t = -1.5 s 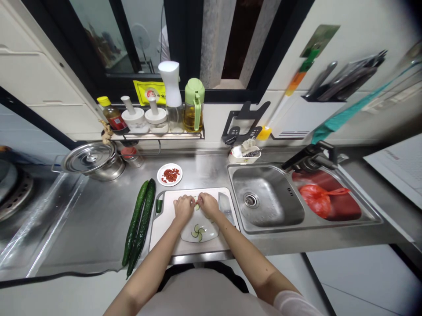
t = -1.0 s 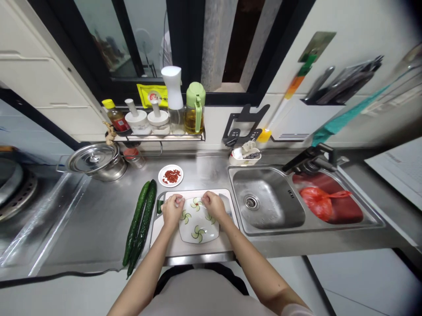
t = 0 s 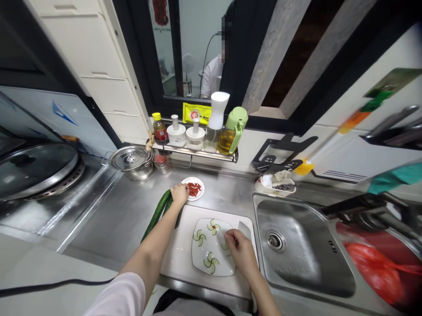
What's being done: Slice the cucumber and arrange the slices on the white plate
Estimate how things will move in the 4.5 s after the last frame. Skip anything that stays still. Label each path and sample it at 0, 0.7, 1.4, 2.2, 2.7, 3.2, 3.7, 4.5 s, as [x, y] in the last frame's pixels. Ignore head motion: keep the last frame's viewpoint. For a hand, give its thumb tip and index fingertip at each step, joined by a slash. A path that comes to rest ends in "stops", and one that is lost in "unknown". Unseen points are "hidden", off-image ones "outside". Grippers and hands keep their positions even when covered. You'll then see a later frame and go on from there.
small red chili piece: hidden hidden [208, 196] [224, 224] [226, 239] [227, 248] stops
left hand: [188, 188]/[188, 189] [188, 188]/[188, 188] [208, 197]/[206, 195] [221, 224]/[219, 217] [221, 242]/[222, 240] [225, 244]/[225, 245] stops
right hand: [226, 234]/[226, 237] [225, 231]/[224, 234] [220, 210]/[219, 213] [229, 227]/[228, 228] [231, 247]/[231, 250] [231, 249]/[230, 251] [231, 249]/[230, 250] [231, 247]/[230, 245]

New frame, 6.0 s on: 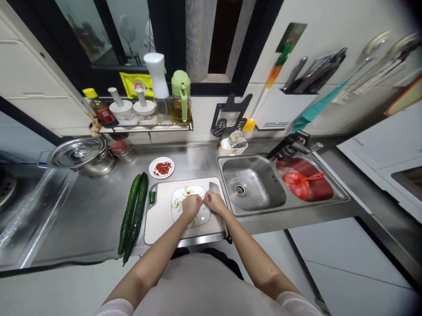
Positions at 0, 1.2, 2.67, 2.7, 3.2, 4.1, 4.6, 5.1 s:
small red chili piece: hidden hidden hidden hidden hidden [162, 170] [182, 198] [188, 206]
left hand: [200, 201]/[201, 202] [197, 197]/[198, 198] [152, 169]/[153, 169] [152, 169]/[153, 169] [156, 171]/[156, 172] [163, 168]/[165, 168] [180, 197]/[181, 198] [179, 205]/[180, 204]
right hand: [205, 200]/[205, 199] [206, 198]/[206, 198] [191, 197]/[195, 200] [191, 197]/[194, 199] [189, 193]/[192, 196] [186, 188]/[188, 189] [183, 199]/[185, 200] [189, 207]/[191, 209]

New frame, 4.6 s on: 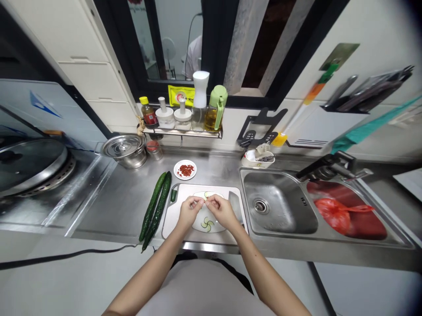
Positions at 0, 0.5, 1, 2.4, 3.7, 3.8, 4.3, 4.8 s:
small red chili piece: [204, 201] [208, 210] [206, 224] stops
left hand: [203, 200]/[203, 201] [200, 208]/[201, 207] [202, 220]/[202, 221] stops
right hand: [206, 202]/[207, 204] [210, 211]/[211, 214] [209, 224]/[210, 226] [210, 223]/[209, 225] [210, 222]/[210, 222] stops

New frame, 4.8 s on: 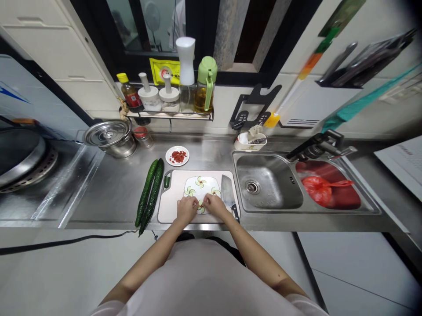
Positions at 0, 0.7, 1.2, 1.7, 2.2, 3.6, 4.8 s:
small red chili piece: hidden hidden hidden hidden hidden [191, 170] [191, 188]
left hand: [197, 203]/[197, 204] [174, 174]/[174, 174] [169, 157]/[169, 156] [176, 156]/[177, 156] [177, 155]/[178, 157] [190, 170]/[191, 171] [182, 184]/[182, 183]
right hand: [205, 202]/[205, 203] [212, 190]/[214, 192] [211, 185]/[213, 188] [210, 180]/[212, 183] [209, 177]/[211, 180] [198, 171]/[198, 173] [194, 187]/[194, 189]

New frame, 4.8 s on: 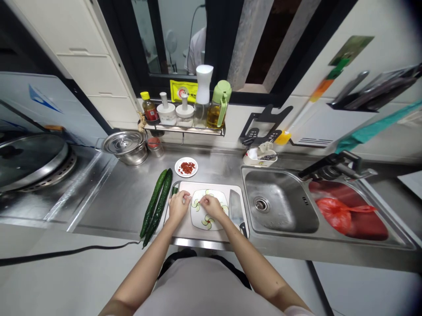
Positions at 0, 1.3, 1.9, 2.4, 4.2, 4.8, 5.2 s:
left hand: [189, 197]/[189, 195] [195, 203]/[194, 203] [195, 203]/[194, 203] [195, 202]/[194, 202] [188, 217]/[186, 212] [194, 217]/[193, 212] [192, 212]/[190, 205]
right hand: [202, 201]/[201, 203] [199, 204]/[199, 205] [199, 204]/[199, 204] [200, 203]/[200, 204] [232, 215]/[231, 216] [229, 218]/[228, 218] [232, 212]/[235, 213]

